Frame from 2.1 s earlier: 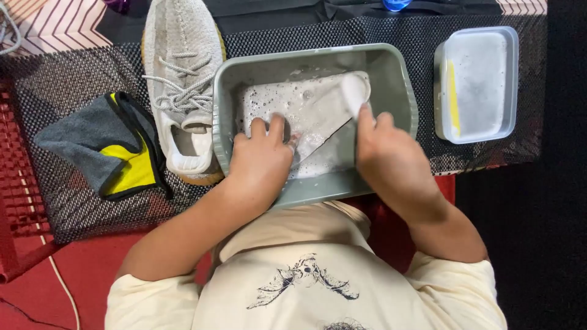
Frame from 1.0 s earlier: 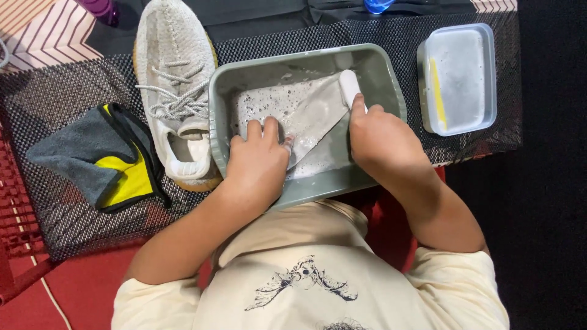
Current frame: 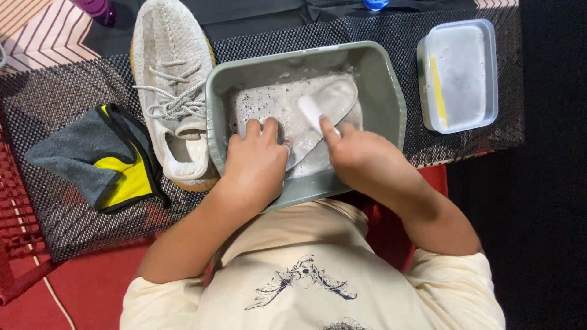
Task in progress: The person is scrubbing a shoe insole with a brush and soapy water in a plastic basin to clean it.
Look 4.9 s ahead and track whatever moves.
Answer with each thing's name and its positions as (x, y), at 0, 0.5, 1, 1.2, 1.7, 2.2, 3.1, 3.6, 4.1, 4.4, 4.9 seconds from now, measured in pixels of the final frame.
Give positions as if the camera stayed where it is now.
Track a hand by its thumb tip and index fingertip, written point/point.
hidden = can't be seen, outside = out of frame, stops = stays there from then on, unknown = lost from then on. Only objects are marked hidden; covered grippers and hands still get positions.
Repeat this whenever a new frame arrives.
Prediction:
grey shoe insole: (303, 126) (307, 125) (305, 127) (306, 126) (306, 127) (310, 118) (307, 110) (306, 113) (308, 111) (306, 110) (305, 117)
white scrubbing brush: (321, 124) (343, 111) (327, 121) (349, 103) (327, 123) (358, 109) (332, 136) (359, 119) (332, 147) (334, 135) (334, 119)
left hand: (278, 159)/(281, 150) (279, 158)/(280, 154) (281, 157)/(279, 153) (280, 158)/(277, 154) (280, 161)/(277, 155) (275, 167)/(280, 143) (268, 149)/(276, 127) (268, 153)/(275, 127) (267, 155)/(274, 128) (267, 155)/(274, 131) (266, 154)/(277, 113)
right hand: (345, 148)/(326, 119) (355, 135)/(347, 108) (347, 146)/(329, 119) (361, 130)/(356, 99) (350, 144)/(330, 124) (381, 140)/(364, 111) (361, 159)/(338, 135) (386, 143)/(365, 116) (362, 168)/(335, 147) (361, 159)/(336, 138) (360, 138)/(337, 116)

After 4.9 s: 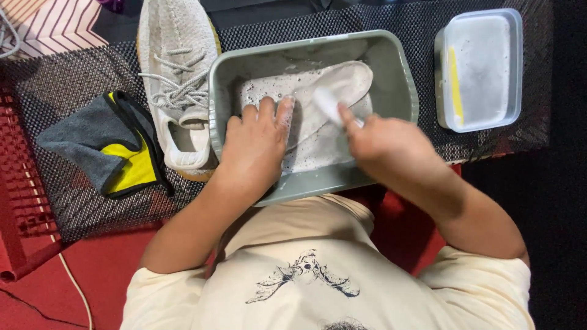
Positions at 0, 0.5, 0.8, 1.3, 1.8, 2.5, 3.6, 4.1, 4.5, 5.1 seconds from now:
grey shoe insole: (310, 110) (311, 104) (309, 110) (307, 111) (310, 111) (306, 114) (310, 108) (309, 128) (306, 118) (289, 116)
white scrubbing brush: (339, 113) (315, 128) (336, 107) (331, 110) (355, 97) (328, 105) (327, 118) (321, 120) (314, 119) (309, 131)
left hand: (269, 146)/(281, 105) (270, 149)/(284, 92) (270, 150)/(284, 92) (274, 161)/(277, 111) (270, 149)/(277, 114) (274, 157)/(284, 94) (264, 134)/(283, 91) (279, 124)/(291, 97) (276, 113)/(281, 84) (272, 91)/(285, 68)
right hand: (366, 133)/(343, 109) (332, 150)/(316, 130) (351, 129)/(335, 110) (358, 139)/(335, 110) (380, 121)/(364, 95) (345, 126)/(335, 102) (348, 124)/(341, 114) (327, 126)/(323, 116) (328, 128)/(320, 114) (325, 137)/(308, 120)

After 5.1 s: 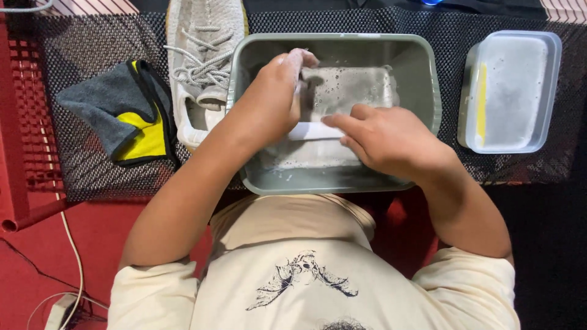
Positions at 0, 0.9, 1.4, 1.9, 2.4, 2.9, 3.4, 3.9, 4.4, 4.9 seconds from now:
grey shoe insole: (310, 114) (333, 121) (329, 113) (324, 112) (325, 118) (322, 119) (323, 115) (326, 124) (323, 125) (327, 131)
white scrubbing brush: (327, 131) (336, 118) (341, 125) (344, 133) (333, 94) (333, 98) (349, 116) (377, 130) (368, 127) (355, 102)
left hand: (297, 86)/(313, 64) (313, 82)/(314, 106) (277, 50)/(333, 61) (278, 53)/(332, 67) (270, 47)/(337, 64) (255, 51)/(334, 67) (267, 55)/(332, 71) (285, 73)/(332, 84) (285, 63)/(331, 89) (284, 64)/(337, 80)
right hand: (342, 140)/(328, 120) (357, 123)/(342, 104) (364, 131)/(348, 115) (365, 131)/(350, 120) (357, 102)/(344, 86) (358, 105)/(346, 89) (375, 123)/(357, 109) (400, 134)/(381, 121) (388, 128)/(370, 118) (379, 110)/(365, 89)

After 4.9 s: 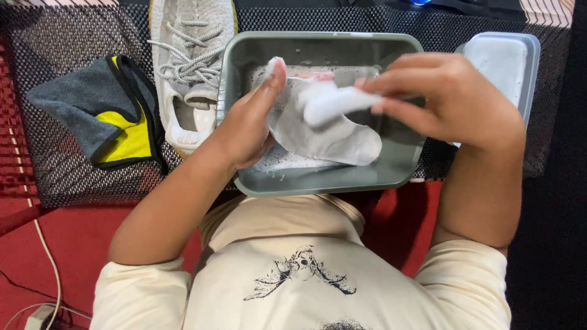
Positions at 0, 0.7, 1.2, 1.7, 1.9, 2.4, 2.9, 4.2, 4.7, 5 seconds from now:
grey shoe insole: (321, 130) (315, 124) (319, 132) (314, 126) (315, 122) (317, 116) (312, 116) (313, 86) (312, 88) (317, 83)
white scrubbing brush: (349, 101) (345, 128) (349, 107) (329, 96) (329, 88) (331, 108) (335, 138) (364, 92) (363, 84) (357, 97)
left hand: (278, 62)/(330, 79) (269, 64)/(326, 78) (272, 61)/(329, 74) (257, 58)/(325, 71) (252, 56)/(327, 75) (262, 61)/(289, 67) (273, 62)/(315, 58) (287, 61)/(290, 49) (286, 54)/(294, 44) (292, 39)/(294, 49)
right hand: (372, 109)/(358, 88) (366, 132)/(345, 115) (370, 116)/(355, 94) (348, 105)/(342, 85) (347, 99)/(342, 76) (351, 115)/(342, 94) (354, 142)/(341, 128) (376, 106)/(381, 85) (386, 95)/(390, 76) (383, 106)/(379, 90)

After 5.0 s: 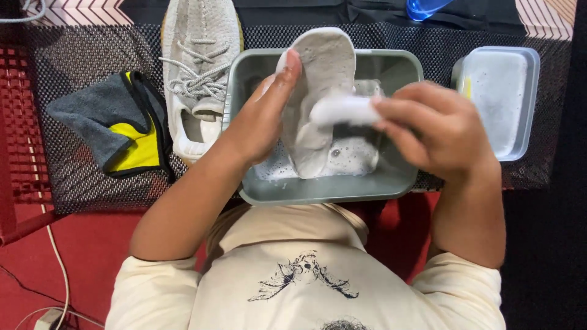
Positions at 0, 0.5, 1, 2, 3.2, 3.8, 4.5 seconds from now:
white scrubbing brush: (356, 110) (361, 105) (333, 143) (343, 133) (359, 112) (338, 144) (337, 133)
left hand: (292, 59)/(295, 64) (293, 54)/(299, 64) (282, 47)/(307, 54) (328, 55)/(314, 51) unknown
right hand: (381, 119)/(377, 104) (382, 117)/(382, 99) (354, 149)/(341, 135) (362, 137)/(361, 132) (375, 125)/(374, 112) (356, 148)/(353, 140) (353, 140)/(352, 131)

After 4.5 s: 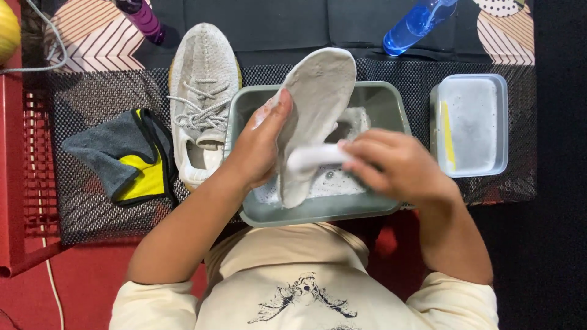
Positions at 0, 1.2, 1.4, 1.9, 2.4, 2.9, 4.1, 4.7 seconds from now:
white scrubbing brush: (328, 155) (327, 152) (359, 108) (347, 125) (322, 164) (339, 134) (329, 139) (359, 114)
left hand: (307, 85)/(300, 93) (298, 72)/(296, 87) (298, 78)/(295, 89) (287, 86)/(284, 98) (284, 79)/(303, 87) (275, 89)/(293, 94) (281, 82)/(297, 86) (280, 87)/(290, 88)
right hand: (343, 161)/(341, 153) (342, 160)/(343, 155) (375, 128)/(378, 114) (361, 140)/(366, 128) (340, 165)/(337, 159) (356, 145)/(355, 135) (350, 150)/(345, 141) (376, 128)/(378, 113)

